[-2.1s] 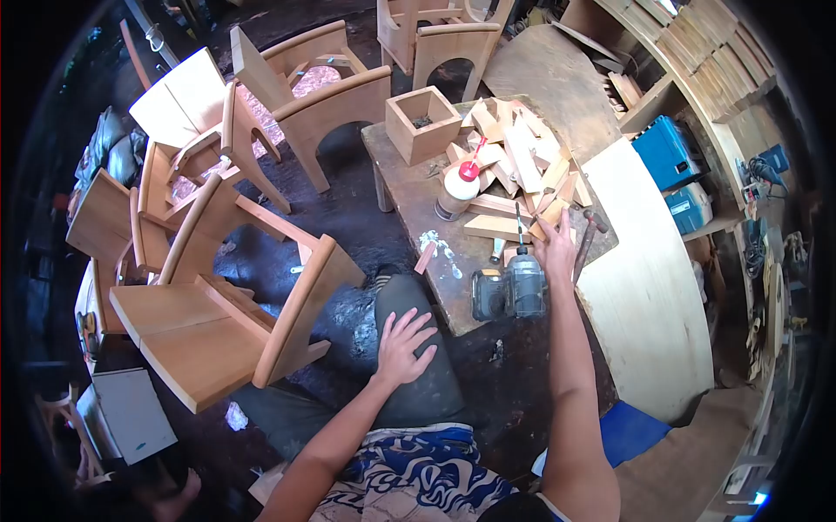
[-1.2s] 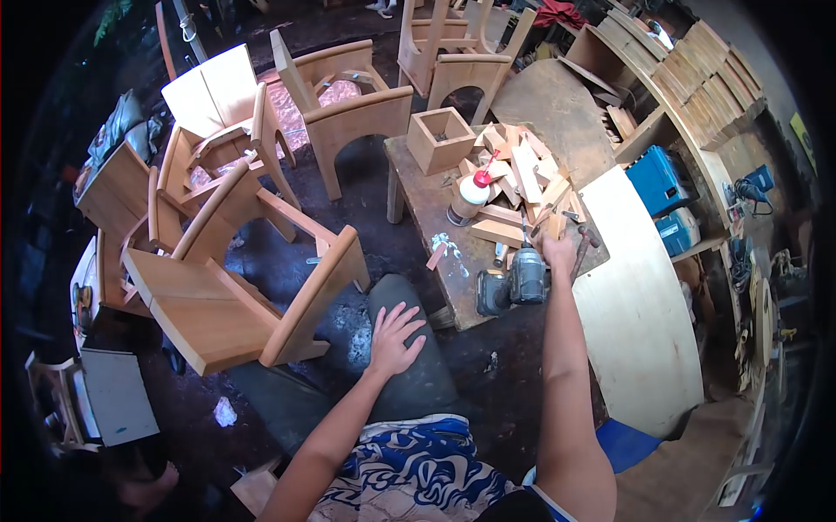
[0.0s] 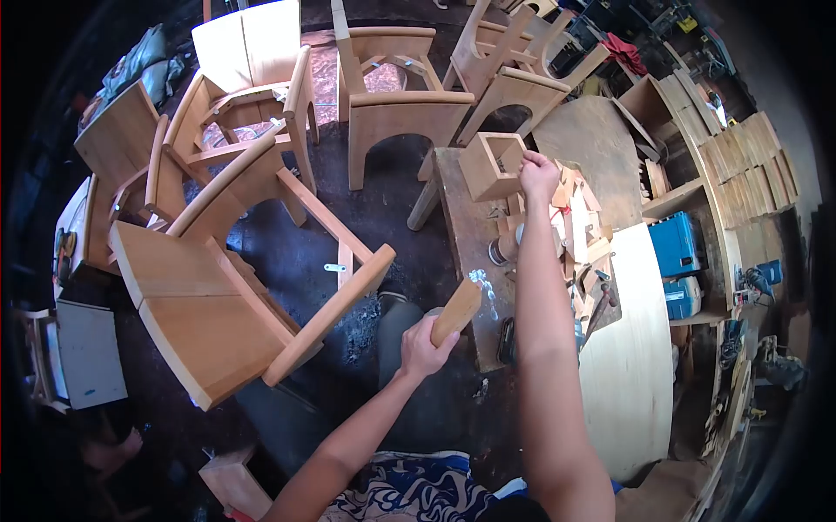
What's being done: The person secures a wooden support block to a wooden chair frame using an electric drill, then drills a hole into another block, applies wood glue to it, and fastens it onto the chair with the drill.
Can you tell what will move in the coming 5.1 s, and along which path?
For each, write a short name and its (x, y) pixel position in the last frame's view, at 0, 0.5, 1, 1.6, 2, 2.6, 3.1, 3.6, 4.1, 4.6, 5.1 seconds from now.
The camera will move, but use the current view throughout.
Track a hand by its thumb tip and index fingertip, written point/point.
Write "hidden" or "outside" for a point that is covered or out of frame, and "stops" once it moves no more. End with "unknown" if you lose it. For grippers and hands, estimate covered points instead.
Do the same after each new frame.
angled wooden support block: (455, 312) (447, 297) (445, 294) (446, 294) (446, 294) (450, 294) (447, 293) (444, 298) stops
handful of dark screws: hidden hidden hidden hidden hidden hidden (507, 157) (512, 195) (493, 216) stops
left hand: (456, 332)/(443, 320) (449, 315)/(437, 301) (446, 313)/(433, 297) (447, 313)/(435, 297) (449, 313)/(436, 297) (451, 313)/(438, 299) (449, 313)/(436, 298) stops
right hand: (527, 163)/(522, 154) (492, 167)/(492, 160) (494, 160)/(493, 160) (496, 162)/(497, 160) (497, 160)/(499, 159) (500, 159)/(500, 159) (510, 153)/(515, 151) (509, 195)/(513, 194) (496, 208)/(502, 208) (459, 215)/(467, 213) (463, 212)/(466, 213)

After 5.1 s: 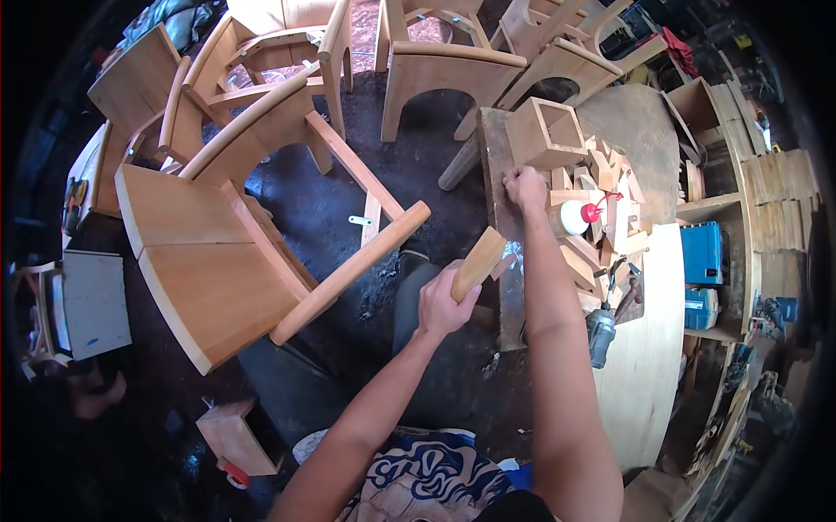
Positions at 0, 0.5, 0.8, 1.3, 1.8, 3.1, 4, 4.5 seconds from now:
angled wooden support block: (477, 264) (467, 296) (487, 317) (496, 331) (497, 330) (491, 331) stops
cordless drill: (600, 334) (600, 334) (600, 334) (600, 334) (600, 334) (584, 389) (575, 375) (574, 370)
black screw: (508, 177) (615, 300) (640, 284) (613, 261) (611, 265) (522, 338) (517, 338) (515, 337)
left hand: (477, 286)/(465, 270) (461, 316)/(449, 290) (474, 337)/(472, 309) (481, 348)/(484, 322) (481, 348)/(482, 324) (472, 345)/(468, 327) stops
right hand: (506, 179)/(509, 181) (622, 289)/(624, 277) (645, 284)/(645, 272) (622, 251)/(618, 245) (620, 254)/(614, 249) (568, 397)/(574, 375) (563, 383)/(566, 362) (564, 380)/(566, 357)

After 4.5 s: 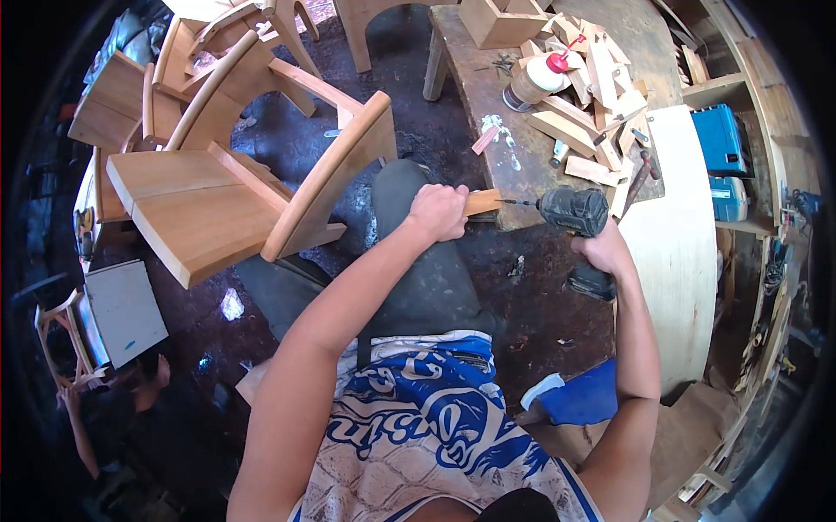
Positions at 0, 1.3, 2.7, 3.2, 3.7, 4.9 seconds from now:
cordless drill: (577, 222) (575, 215) (566, 207) (559, 205) (557, 204) (548, 204)
right hand: (575, 245)/(572, 219) (578, 236)/(573, 209) (576, 222)/(568, 202) (576, 223)/(573, 210) (574, 218)/(570, 205) (572, 220)/(566, 198)

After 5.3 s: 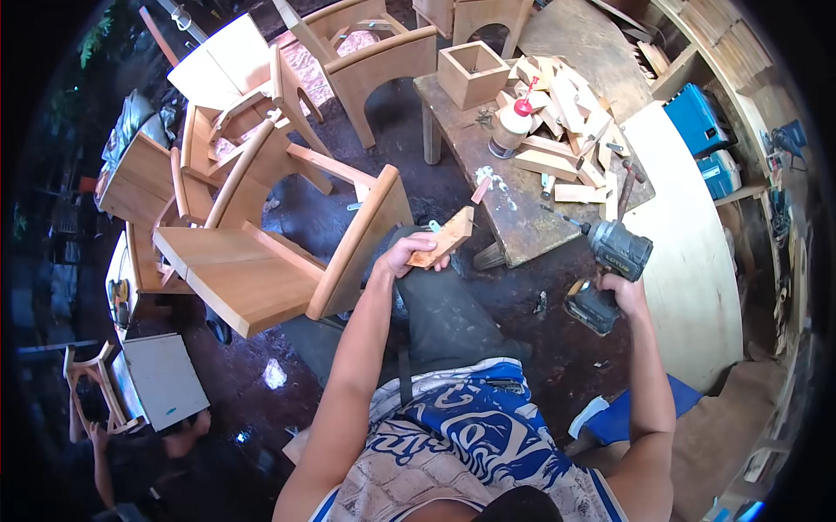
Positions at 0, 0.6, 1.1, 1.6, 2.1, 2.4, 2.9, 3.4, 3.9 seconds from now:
angled wooden support block: (443, 238) (473, 247) (489, 246) (489, 245) (488, 245) (488, 245) (489, 245) (489, 245) (459, 243)
cordless drill: (614, 261) (594, 269) (569, 252) (554, 242) (546, 237) (545, 231) (543, 230) (548, 223) (604, 241)
black screw: (464, 219) (491, 232) (505, 239) (502, 238) (499, 238) (500, 237) (499, 236) (500, 237) hidden
left hand: (433, 245)/(449, 250) (470, 255)/(461, 255) (482, 263)/(469, 249) (480, 263)/(469, 250) (479, 262)/(468, 250) (480, 263)/(469, 250) (479, 263)/(469, 250) (477, 263)/(467, 249) (449, 254)/(463, 249)
right hand: (603, 286)/(601, 264) (579, 285)/(583, 267) (559, 267)/(561, 252) (549, 259)/(549, 244) (547, 253)/(545, 234) (546, 253)/(547, 234) (545, 249)/(544, 229) (548, 246)/(547, 232) (588, 257)/(592, 243)

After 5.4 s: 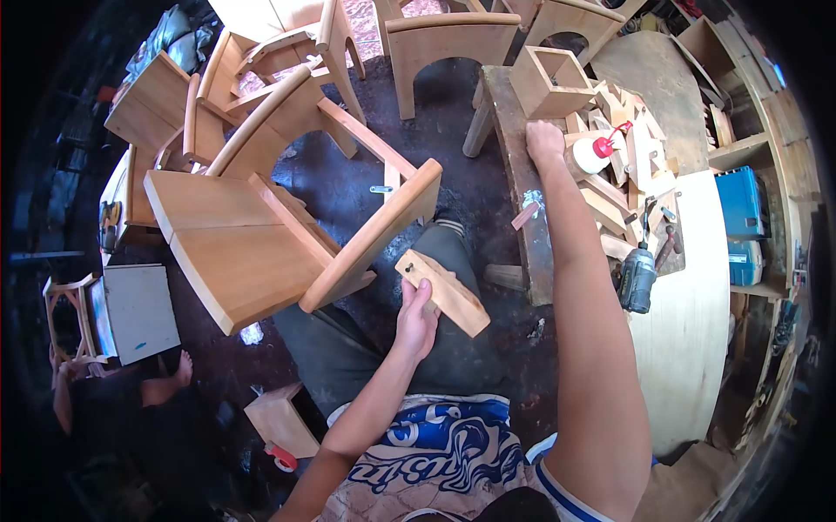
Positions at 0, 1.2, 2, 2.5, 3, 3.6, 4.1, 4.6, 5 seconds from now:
angled wooden support block: (443, 292) (509, 271) (512, 277) stops
cordless drill: (636, 279) (636, 279) (631, 287) (640, 306) (621, 336) (610, 329) (607, 327) (606, 326) (604, 308)
black screw: (410, 268) (495, 261) (495, 268) (491, 281) stops
black screw: hidden (644, 212) (643, 222) (630, 212) (553, 282) (542, 284) stops
left hand: (424, 280)/(425, 263) (512, 272)/(488, 252) (500, 288)/(491, 262) (496, 296)/(489, 269) stops
right hand: (532, 135)/(533, 137) (649, 192)/(648, 197) (621, 295)/(624, 271) (606, 289)/(621, 282) (602, 340)/(607, 318) (597, 338)/(598, 315) (598, 338)/(598, 312) (598, 336)/(598, 312) (601, 324)/(599, 297)

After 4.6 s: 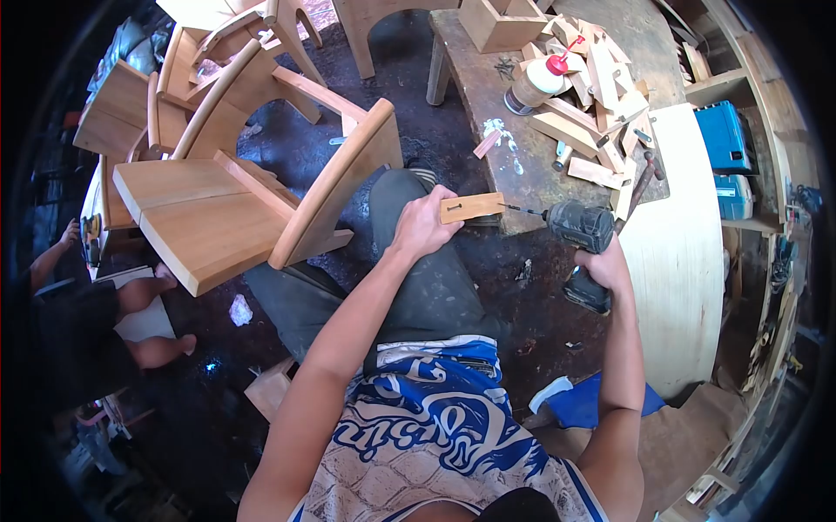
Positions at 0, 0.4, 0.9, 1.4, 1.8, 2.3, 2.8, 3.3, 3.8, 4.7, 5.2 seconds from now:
cordless drill: (581, 235) (578, 218) (574, 215) (574, 215) (572, 215) (569, 217) (566, 214) (566, 216) (562, 215) stops
right hand: (579, 257)/(576, 232) (580, 242)/(574, 214) (578, 236)/(570, 210) (578, 236)/(571, 210) (580, 232)/(573, 214) (581, 232)/(581, 221) (578, 228)/(576, 213) (579, 230)/(572, 209) (576, 230)/(564, 200) (568, 230)/(559, 198) (565, 228)/(560, 203)

